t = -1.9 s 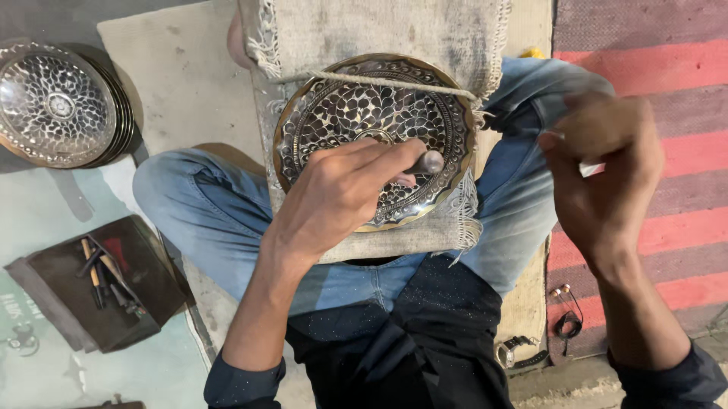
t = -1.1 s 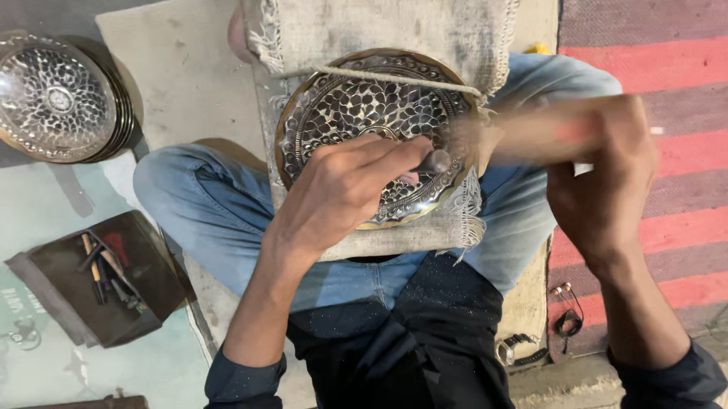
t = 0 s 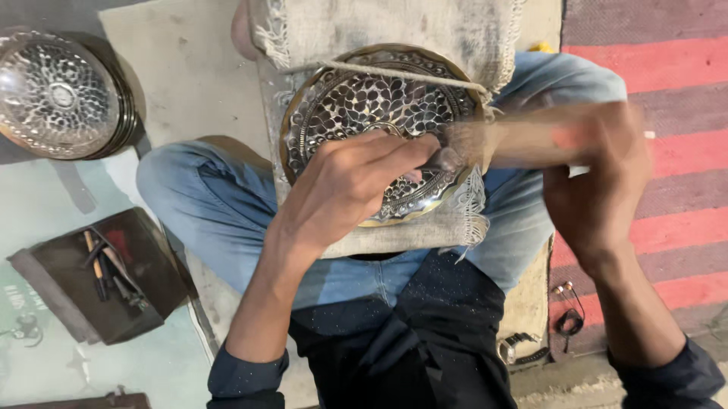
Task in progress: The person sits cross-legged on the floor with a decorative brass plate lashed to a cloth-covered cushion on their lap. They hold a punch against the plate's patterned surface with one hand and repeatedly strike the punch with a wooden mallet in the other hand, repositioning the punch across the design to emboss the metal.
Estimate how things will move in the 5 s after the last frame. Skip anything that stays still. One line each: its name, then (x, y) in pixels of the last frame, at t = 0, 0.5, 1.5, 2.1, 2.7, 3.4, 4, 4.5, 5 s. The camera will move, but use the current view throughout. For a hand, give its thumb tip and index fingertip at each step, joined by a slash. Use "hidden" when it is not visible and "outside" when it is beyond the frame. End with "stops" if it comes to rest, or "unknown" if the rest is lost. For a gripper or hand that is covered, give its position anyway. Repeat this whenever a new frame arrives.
metal punch: (438, 160) (426, 163) (427, 167) (428, 166) (425, 166) (431, 166) (363, 166) (367, 170) (372, 177)
wooden mallet stick with red tape: (535, 139) (570, 137) (555, 133) (537, 144) (522, 154) (646, 140) (644, 56) (493, 91) (474, 108)
left hand: (386, 158)/(430, 137) (388, 155)/(431, 140) (381, 167)/(422, 150) (378, 169)/(424, 151) (374, 164)/(425, 146) (378, 167)/(425, 148) (378, 169)/(370, 157) (366, 184)/(372, 159) (366, 192)/(372, 163)
right hand: (549, 146)/(555, 116) (543, 158)/(570, 123) (541, 147)/(567, 103) (537, 144)/(549, 130) (538, 157)/(547, 128) (554, 139)/(588, 127) (577, 127)/(624, 74) (586, 58)/(558, 23) (556, 76)/(511, 39)

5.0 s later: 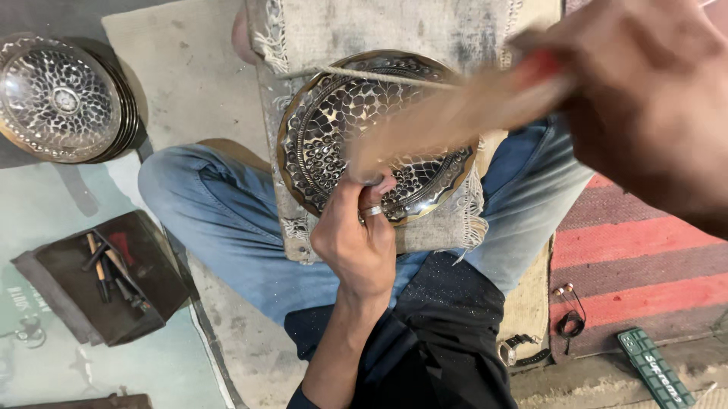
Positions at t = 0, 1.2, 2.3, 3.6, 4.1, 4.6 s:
metal punch: (372, 180) hidden (311, 192) (355, 190) stops
wooden mallet stick with red tape: (472, 111) (467, 126) (668, 55) (464, 111) (457, 127) (455, 126)
left hand: (366, 195)/(371, 166) (364, 202)/(368, 163) (347, 182)/(325, 168) (364, 198)/(356, 180) (362, 203)/(358, 182) (359, 208)/(357, 184)
right hand: (554, 80)/(508, 43) (547, 96)/(519, 56) (586, 109)/(616, 52) (566, 68)/(556, 36) (561, 71)/(536, 55) (554, 84)/(543, 59)

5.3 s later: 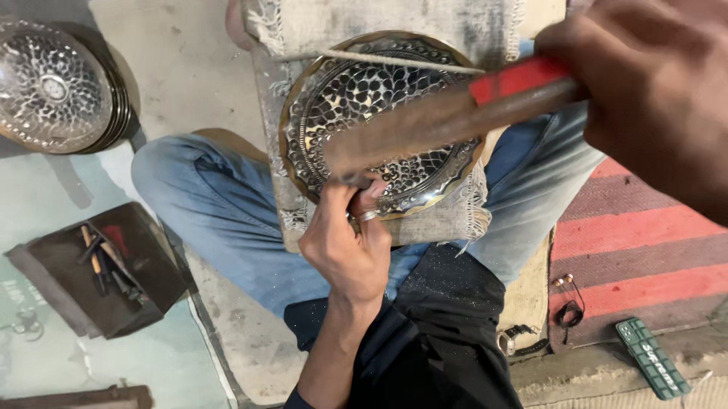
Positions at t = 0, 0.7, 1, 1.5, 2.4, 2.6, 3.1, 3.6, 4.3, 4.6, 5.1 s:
metal punch: (357, 182) (336, 194) (353, 187) (358, 190) (365, 189) (363, 188) (356, 189) (353, 190) (358, 163) (393, 172) (462, 184)
wooden mallet stick with red tape: (461, 117) (489, 65) (518, 46) (487, 102) (470, 118) (470, 117) (464, 30) (504, 66) (602, 75) (638, 59) (673, 174)
left hand: (363, 192)/(359, 174) (360, 188)/(346, 175) (376, 188)/(357, 176) (373, 196)/(363, 180) (376, 191)/(366, 183) (379, 189)/(368, 181) (375, 187)/(363, 179) (383, 191)/(357, 178) (390, 174)/(369, 155) (417, 180)/(408, 158) (423, 179)/(476, 174)
right hand: (576, 70)/(550, 49) (587, 63)/(564, 42) (583, 73)/(564, 52) (577, 65)/(563, 41) (598, 62)/(556, 40) (574, 67)/(553, 42) (609, 70)/(586, 47) (613, 76)/(602, 51) (622, 103)/(629, 82) (609, 120)/(623, 100) (558, 200)/(580, 193)

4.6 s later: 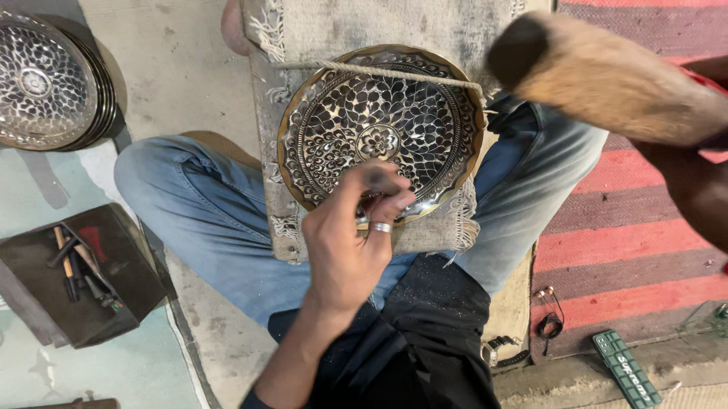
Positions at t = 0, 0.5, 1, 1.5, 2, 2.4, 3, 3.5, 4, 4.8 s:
metal punch: (383, 182) (450, 196) (454, 197) (452, 190) (451, 192) (452, 192) (451, 195) (451, 195) (455, 193) (455, 187)
wooden mallet stick with red tape: (614, 85) (645, 193) (652, 216) (621, 180) (592, 200) (601, 186) (581, 204) (590, 207) (633, 184) (645, 194)
left hand: (406, 190)/(399, 168) (412, 190)/(463, 186) (416, 192)/(467, 185) (416, 191)/(461, 182) (415, 190)/(460, 181) (415, 187)/(457, 184) (416, 195)/(461, 184) (411, 193)/(460, 186) (418, 190)/(461, 180) (424, 183)/(467, 176)
right hand: (588, 140)/(601, 123) (539, 214)/(560, 208) (559, 204)/(581, 198) (563, 203)/(603, 192) (557, 207)/(572, 209) (542, 205)/(564, 203) (540, 206)/(558, 205) (542, 208)/(561, 209) (545, 215)/(567, 208) (563, 203)/(600, 195)

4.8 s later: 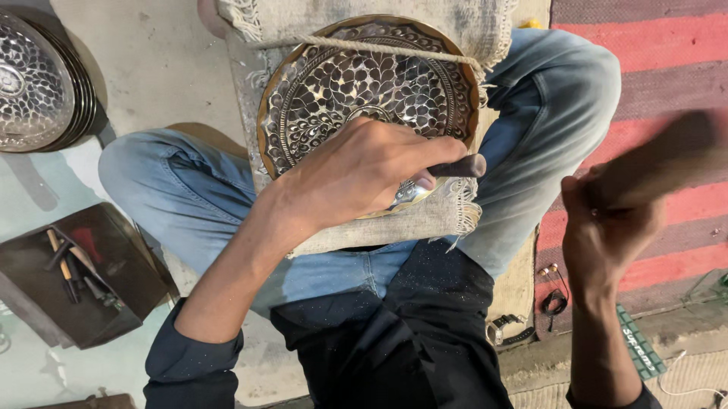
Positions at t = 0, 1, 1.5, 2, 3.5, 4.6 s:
metal punch: (455, 167) (456, 170) (457, 171) (457, 170) (469, 187) (465, 183)
wooden mallet stick with red tape: (651, 165) (583, 179) (614, 163) (645, 165) (563, 199) (544, 180)
left hand: (423, 165)/(467, 155) (423, 171)/(464, 155) (422, 170)/(462, 158) (418, 170)/(465, 158) (418, 173)/(481, 172) (423, 163)/(476, 172)
right hand: (566, 178)/(604, 168) (541, 186)/(555, 188) (540, 186)/(556, 188) (545, 189)/(564, 182) (545, 197)/(557, 200) (550, 187)/(568, 189)

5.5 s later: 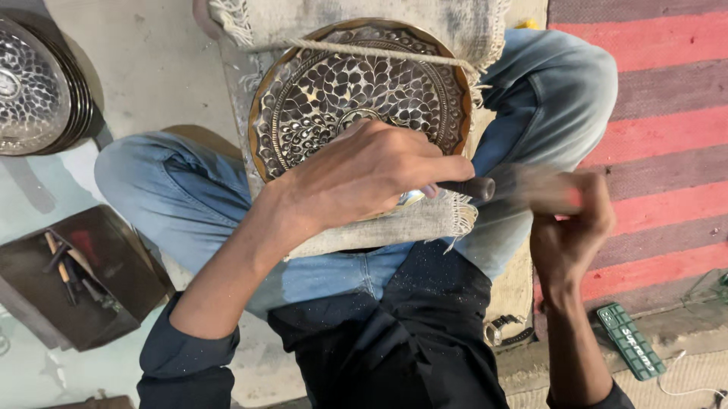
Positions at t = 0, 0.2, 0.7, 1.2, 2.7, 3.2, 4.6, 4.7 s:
metal punch: (463, 187) (459, 188) (462, 188) (461, 186) (370, 132) hidden hidden (371, 136)
wooden mallet stick with red tape: (544, 190) (537, 189) (544, 190) (642, 195) (550, 43) (487, 78) (501, 73) (513, 54)
left hand: (417, 168)/(471, 172) (414, 167)/(471, 173) (420, 173)/(471, 171) (411, 175)/(469, 171) (369, 158)/(375, 120) (369, 151)/(370, 127) (364, 161)/(372, 126) (363, 163)/(370, 128)
right hand: (540, 191)/(553, 188) (537, 192)/(553, 192) (541, 189)/(552, 190) (549, 190)/(566, 190) outside (598, 17)/outside (573, 50)/outside (567, 40)/outside

